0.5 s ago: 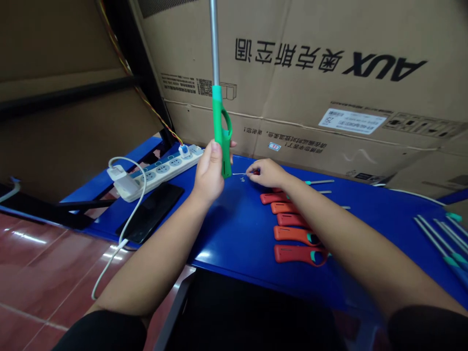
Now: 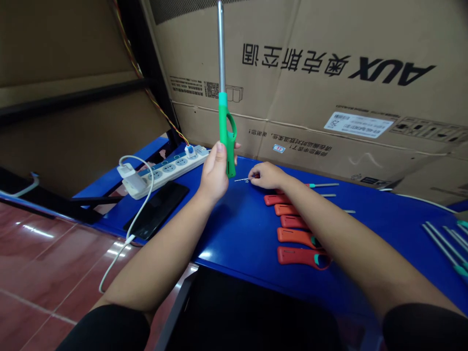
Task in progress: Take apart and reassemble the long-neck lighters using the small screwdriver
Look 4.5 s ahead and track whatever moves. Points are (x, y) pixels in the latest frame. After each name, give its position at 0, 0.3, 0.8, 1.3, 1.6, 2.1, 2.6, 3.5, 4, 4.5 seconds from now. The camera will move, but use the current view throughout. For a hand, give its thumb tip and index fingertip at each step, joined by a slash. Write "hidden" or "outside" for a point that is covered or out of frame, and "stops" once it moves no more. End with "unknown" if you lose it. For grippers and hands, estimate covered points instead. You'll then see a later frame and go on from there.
green long-neck lighter: (226, 129) (227, 127) (298, 191) (329, 283) (331, 280) (324, 255) (326, 247) (326, 247) (320, 250) (320, 250)
small red-handled screwdriver: (251, 177) (251, 178) (365, 195) outside (400, 335) outside outside (439, 301) (441, 273) (443, 274)
red long-neck lighter: (284, 198) (284, 198) (284, 198) (284, 198) (284, 198) (284, 198) (303, 177) (304, 177) (302, 177) (300, 177)
red long-neck lighter: (290, 210) (290, 210) (290, 210) (290, 210) (290, 210) (290, 210) (301, 185) (300, 185) (293, 183) (305, 190)
red long-neck lighter: (296, 222) (296, 222) (296, 222) (296, 222) (296, 222) (343, 208) (338, 201) (329, 200) (322, 195) (339, 201)
orange-red long-neck lighter: (303, 238) (303, 238) (303, 238) (303, 238) (303, 238) (346, 219) (344, 211) (337, 211) (333, 208) (348, 215)
orange-red long-neck lighter: (311, 257) (311, 257) (311, 257) (311, 257) (311, 257) (329, 226) (332, 220) (329, 220) (323, 218) (341, 225)
red long-neck lighter: hidden hidden (311, 254) (311, 254) (311, 254) (318, 237) (321, 229) (322, 230) (316, 230) (339, 240)
blue long-neck lighter: hidden hidden outside outside outside outside outside (407, 264) (410, 264) (425, 261)
blue long-neck lighter: hidden hidden outside outside outside outside outside (436, 269) (445, 265) (450, 268)
blue long-neck lighter: hidden hidden outside outside outside outside outside (457, 282) (467, 273) outside
left hand: (219, 141)/(239, 148) (220, 142)/(240, 149) (285, 213)/(288, 200) (316, 285)/(298, 271) (326, 288)/(315, 253) (332, 276)/(316, 220) (333, 264)/(320, 214) (335, 265)/(318, 214) (329, 221)/(317, 186) (346, 239)/(331, 199)
right hand: (247, 182)/(248, 177) (252, 181)/(248, 181) (345, 195)/(346, 203) (402, 328)/(391, 329) (382, 309)/(373, 292) outside outside (430, 290)/(451, 285) (429, 266)/(434, 260) (425, 267)/(447, 265)

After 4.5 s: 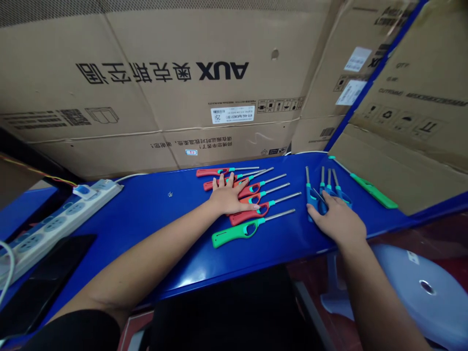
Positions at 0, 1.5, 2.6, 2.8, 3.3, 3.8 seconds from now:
green long-neck lighter: (245, 230) (271, 207) (273, 210) (273, 210) (273, 210) (244, 199)
small red-handled screwdriver: (320, 200) hidden (348, 236) (351, 239) (301, 265) (248, 207)
red long-neck lighter: (219, 172) (246, 164) (250, 163) stops
red long-neck lighter: (223, 182) (250, 172) (254, 170) stops
red long-neck lighter: (241, 181) hidden (267, 172) stops
orange-red long-neck lighter: (252, 189) (273, 175) (278, 176) stops
orange-red long-neck lighter: (252, 199) (275, 183) (280, 184) stops
red long-neck lighter: (256, 212) (276, 194) (290, 193) stops
blue long-neck lighter: (311, 197) hidden (310, 199) (307, 199) (271, 218) (222, 222)
blue long-neck lighter: (322, 194) hidden (320, 207) (317, 209) (283, 229) (235, 233)
blue long-neck lighter: (331, 194) (338, 197) (332, 214) (330, 217) (296, 241) (239, 248)
blue long-neck lighter: (341, 196) (352, 202) (341, 225) (341, 224) (297, 254) (234, 265)
left hand: (258, 208)/(247, 180) (278, 190)/(264, 167) (344, 226)/(327, 203) (340, 237)/(326, 209) (291, 273)/(289, 234) (221, 289)/(238, 239)
right hand: (309, 201)/(323, 192) (290, 199)/(281, 193) (336, 235)/(330, 213) (337, 243)/(330, 218) (293, 267)/(285, 245) (244, 208)/(239, 202)

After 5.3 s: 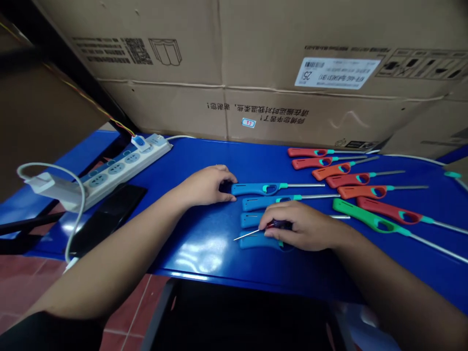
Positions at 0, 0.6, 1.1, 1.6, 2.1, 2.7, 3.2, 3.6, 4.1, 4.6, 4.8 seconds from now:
small red-handled screwdriver: (269, 227) (297, 190) (290, 201) (285, 201) (281, 201) (281, 193) (284, 193) (286, 193) (286, 187) (288, 186) (279, 185)
blue long-neck lighter: (265, 188) (275, 182) (274, 182) (267, 166) (266, 172) (269, 176) (267, 176) (269, 176) (269, 174) stops
left hand: (235, 200)/(237, 184) (255, 195)/(253, 171) (258, 195)/(254, 167) (256, 193)/(243, 173) (255, 190)/(248, 173) (258, 196)/(250, 181) (258, 194)/(248, 179) (259, 195)/(250, 180) (256, 193)/(250, 178) (254, 189)/(248, 174) (254, 188)/(249, 171)
right hand: (267, 234)/(261, 234) (290, 188)/(291, 191) (285, 203)/(295, 193) (280, 203)/(266, 188) (293, 202)/(279, 183) (291, 199)/(283, 176) (291, 195)/(282, 176) (296, 190)/(289, 173) (294, 195)/(282, 179) (294, 194)/(282, 173) (302, 197)/(277, 185)

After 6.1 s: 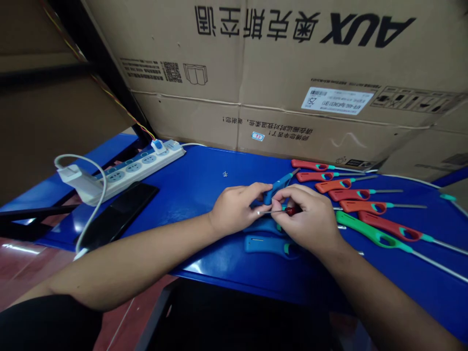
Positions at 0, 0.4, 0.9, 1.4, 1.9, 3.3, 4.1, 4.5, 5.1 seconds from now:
small red-handled screwdriver: (288, 209) (285, 230) (289, 210) (276, 199) (279, 203) (277, 208) (266, 201) (249, 160) (248, 157)
blue long-neck lighter: (279, 185) (288, 192) (288, 183) (276, 177) (281, 174) (290, 175) (276, 184) (272, 187) (272, 184)
left hand: (272, 205)/(272, 188) (275, 213)/(278, 197) (275, 210)/(274, 195) (275, 206)/(271, 195) (278, 206)/(275, 194) (281, 210)/(279, 192) (270, 193)/(264, 180) (262, 199)/(253, 189) (257, 200)/(250, 204)
right hand: (278, 203)/(275, 205) (281, 216)/(276, 211) (280, 201)/(282, 204) (278, 200)/(277, 206) (282, 202)/(279, 204) (285, 205)/(282, 205) (276, 185)/(271, 189) (249, 171)/(247, 172) (245, 171)/(244, 169)

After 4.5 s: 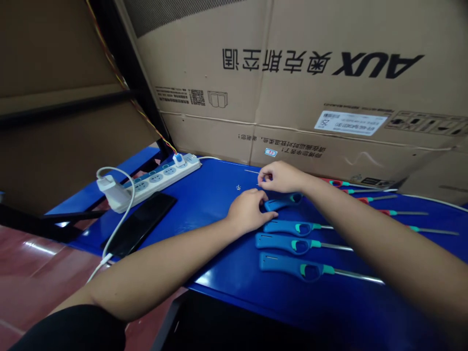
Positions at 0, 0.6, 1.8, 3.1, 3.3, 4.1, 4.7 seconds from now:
small red-handled screwdriver: (263, 175) (263, 171) (332, 162) (328, 234) (325, 236) (297, 211) (300, 210)
blue long-neck lighter: (285, 212) hidden (298, 228) (301, 226) (300, 223) (281, 181) (282, 183)
left hand: (276, 214)/(267, 204) (272, 215)/(264, 218) (278, 235)/(274, 219) (287, 211)/(293, 216) (287, 210)/(292, 213) (269, 184)/(271, 182) (268, 186)/(271, 184)
right hand: (263, 185)/(262, 186) (260, 185)/(257, 183) (327, 170)/(320, 153) (327, 222)/(328, 237) (320, 238)/(322, 241) (301, 212)/(297, 193) (300, 217)/(297, 194)

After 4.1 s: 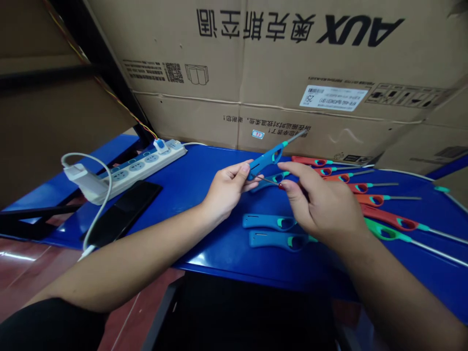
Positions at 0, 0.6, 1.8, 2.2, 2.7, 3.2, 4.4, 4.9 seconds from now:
small red-handled screwdriver: (282, 184) (284, 183) (288, 187) (288, 187) (288, 190) (290, 183) (283, 207) (274, 210)
blue long-neck lighter: (267, 159) (268, 161) (274, 169) (274, 169) (271, 169) (272, 166) (305, 153) (297, 159)
left hand: (255, 162)/(258, 162) (254, 165)/(258, 164) (255, 168)/(259, 167) (253, 168)/(258, 167) (253, 168)/(258, 168) (252, 168)/(258, 167) (274, 188)/(275, 171) (272, 187)/(272, 174)
right hand: (285, 185)/(282, 167) (285, 190)/(282, 168) (293, 191)/(288, 171) (291, 193)/(289, 168) (291, 190)/(287, 168) (300, 190)/(286, 177) (272, 193)/(271, 195) (272, 195)/(269, 197)

